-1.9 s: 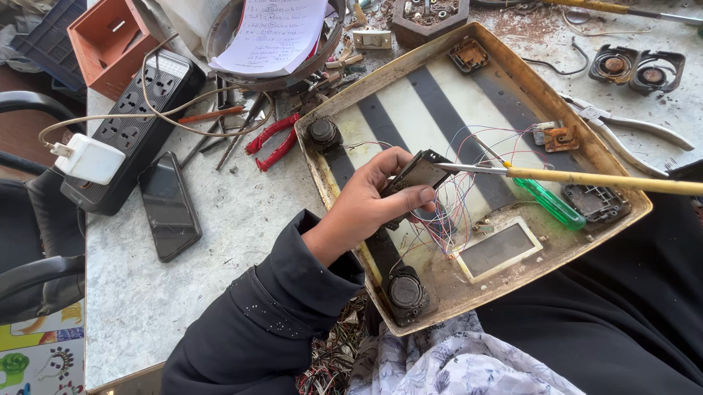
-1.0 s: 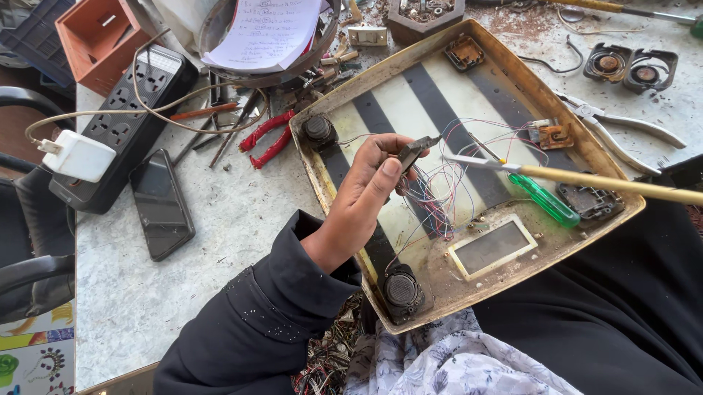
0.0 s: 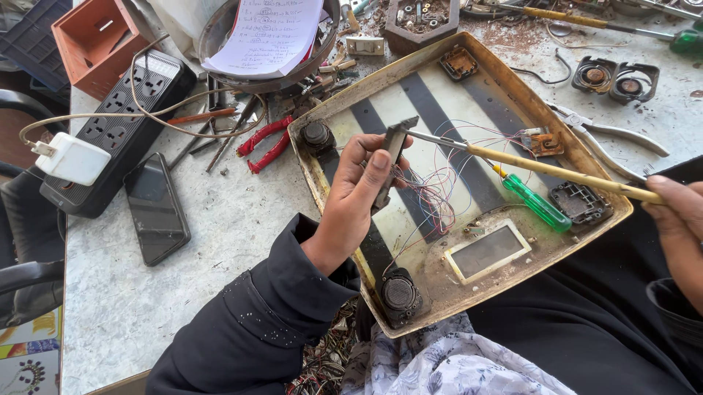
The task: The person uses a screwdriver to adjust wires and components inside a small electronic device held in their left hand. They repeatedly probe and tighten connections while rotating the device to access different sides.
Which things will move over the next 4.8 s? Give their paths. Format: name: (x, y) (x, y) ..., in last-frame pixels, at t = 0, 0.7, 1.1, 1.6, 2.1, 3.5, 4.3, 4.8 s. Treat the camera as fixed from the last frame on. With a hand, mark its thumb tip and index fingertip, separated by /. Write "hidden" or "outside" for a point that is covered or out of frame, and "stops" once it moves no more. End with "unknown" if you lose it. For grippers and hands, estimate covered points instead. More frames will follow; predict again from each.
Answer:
black wired display module: (391, 159) (377, 158) (388, 162) (379, 163) (387, 150) (384, 152) (369, 147) (365, 146)
long yellow-shafted screwdriver: (582, 179) (564, 182) (572, 195) (555, 205) (552, 195) (537, 207) (532, 191) (532, 185)
left hand: (379, 156)/(396, 145) (367, 145)/(382, 140) (377, 154)/(394, 147) (364, 147)/(387, 144) (386, 163)/(392, 138) (384, 163)/(391, 142) (360, 149)/(378, 131) (358, 150)/(373, 133)
right hand: (655, 218)/(651, 191) (637, 219)/(636, 194) (627, 230)/(624, 208) (626, 237)/(621, 218) (632, 223)/(626, 204) (616, 222)/(611, 218) (600, 222)/(596, 193) (592, 208)/(584, 182)

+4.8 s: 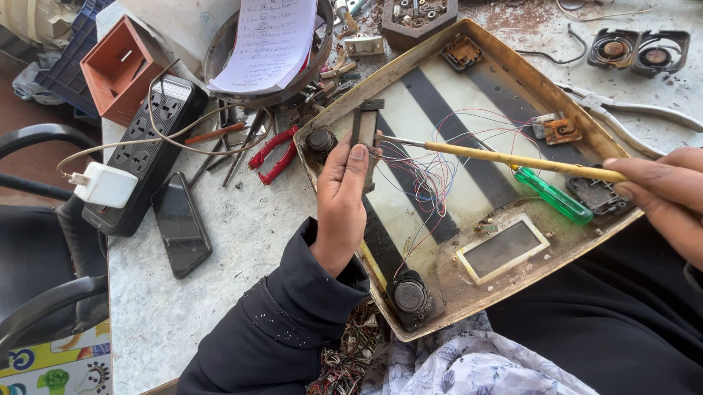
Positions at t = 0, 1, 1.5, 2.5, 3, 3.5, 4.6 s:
black wired display module: (365, 145) (365, 155) (409, 162) (402, 191) (401, 179) (409, 176) (412, 166)
long yellow-shafted screwdriver: (549, 166) (563, 195) (579, 142) (346, 143) (342, 141) (356, 131) (396, 77)
left hand: (357, 149)/(372, 130) (346, 150)/(384, 144) (384, 160)/(406, 151) (401, 179)/(408, 166) (430, 197)/(412, 152) (415, 199)/(429, 163) (416, 214)/(406, 140)
right hand: (619, 186)/(608, 159) (636, 218)/(622, 201) (621, 213)/(616, 183) (425, 177)/(433, 167) (428, 164)/(431, 149) (433, 164)/(442, 152) (451, 129)/(438, 140)

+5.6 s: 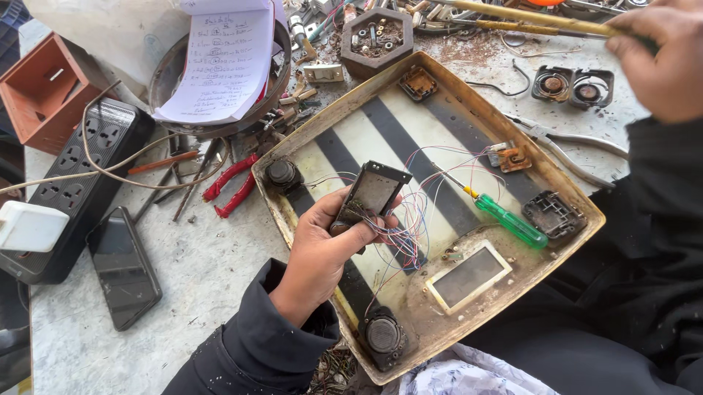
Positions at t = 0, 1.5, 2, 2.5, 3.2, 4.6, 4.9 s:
black wired display module: (369, 200) (343, 193) (348, 215) (332, 198) (338, 207) stops
long yellow-shafted screwdriver: (555, 22) hidden (573, 41) stops
small green screwdriver with yellow collar: (497, 212) hidden (450, 229) (540, 194) (438, 236) (442, 227) (441, 228)
left hand: (372, 222)/(378, 189) (357, 218)/(355, 177) (374, 228)/(368, 187) (355, 214)/(352, 193) (327, 216)/(352, 190) (347, 234)/(355, 185) (349, 235)/(353, 183)

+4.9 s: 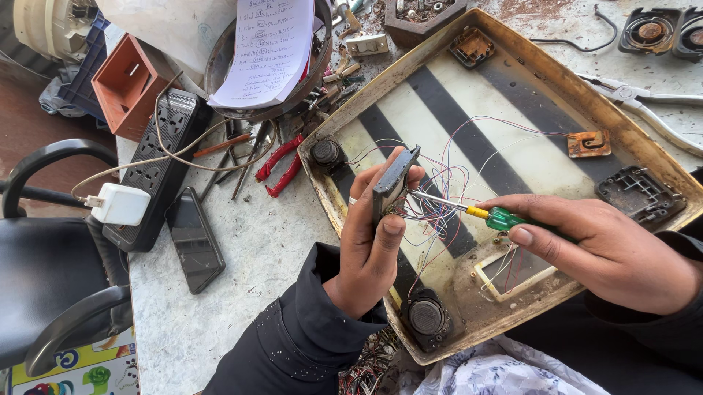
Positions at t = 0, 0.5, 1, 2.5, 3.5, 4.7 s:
black wired display module: (392, 187) (401, 188) (416, 181) (420, 202) stops
small green screwdriver with yellow collar: (499, 217) (499, 219) (508, 212) outside outside outside
left hand: (395, 222)/(399, 164) (408, 223)/(404, 160) (421, 222)/(409, 160) (409, 171)/(405, 148) (365, 193)/(339, 178) (432, 147)/(414, 116)
right hand: (516, 234)/(484, 207) (507, 240)/(485, 201) (520, 239)/(500, 187) outside outside outside

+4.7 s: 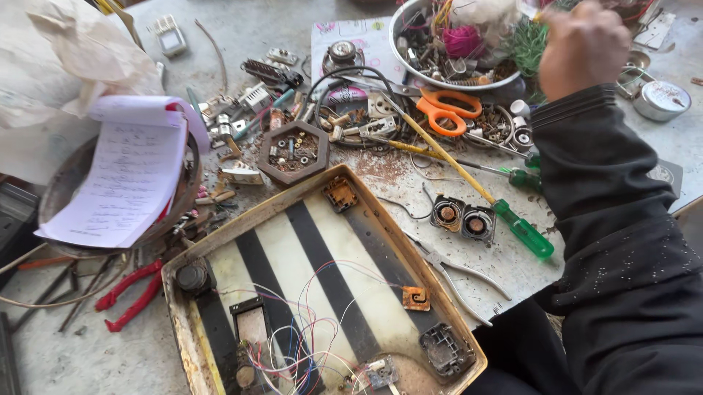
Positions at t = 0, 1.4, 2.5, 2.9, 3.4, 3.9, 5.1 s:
long yellow-shafted screwdriver: (461, 172) (461, 172) (463, 125) (464, 134) (448, 137) stops
small green screwdriver with yellow collar: (544, 19) hidden (507, 105) (494, 115) (477, 99) (488, 134) hidden
left hand: (257, 307)/(240, 282) (248, 293)/(237, 269) (248, 292)/(237, 268) (257, 293)/(248, 267) (255, 290)/(245, 265) (254, 299)/(239, 294) (211, 324)/(195, 300)
right hand: (564, 30)/(550, 24) (507, 66)/(515, 65) (481, 137)/(501, 127) (501, 152)/(493, 133) (470, 126)/(463, 114) (464, 102)/(479, 101) outside

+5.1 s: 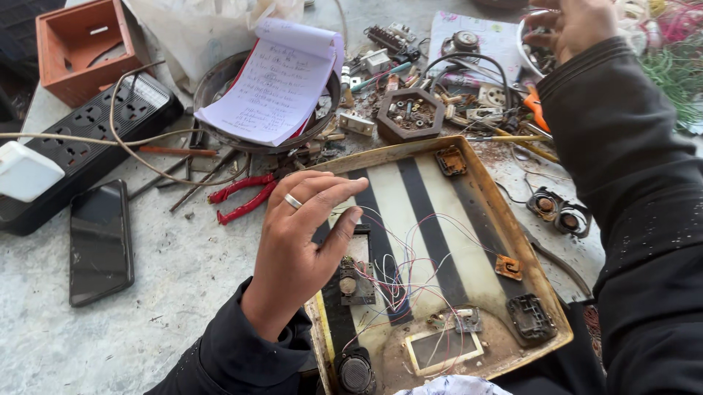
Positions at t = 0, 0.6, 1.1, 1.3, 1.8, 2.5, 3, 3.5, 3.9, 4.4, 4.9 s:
translucent green screwdriver: hidden outside (437, 59) (442, 67) (467, 129) (411, 256) (406, 247) (370, 211) (365, 196) (368, 220) (374, 224)
left hand: (358, 213)/(360, 183) (357, 219)/(357, 189) (359, 221)/(361, 192) (358, 221)/(359, 194) (379, 258)/(351, 182) (410, 274)/(414, 248) (389, 255)/(384, 230) (351, 220)/(340, 197) (343, 202)/(338, 177) (357, 222)/(359, 191) (359, 233)/(358, 183)
right hand: outside (524, 18)/(513, 7) (476, 75)/(475, 64) (466, 86)/(459, 78) (531, 142)/(519, 132) (458, 275)/(445, 253) (524, 304)/(516, 279) outside outside/(508, 380) unknown

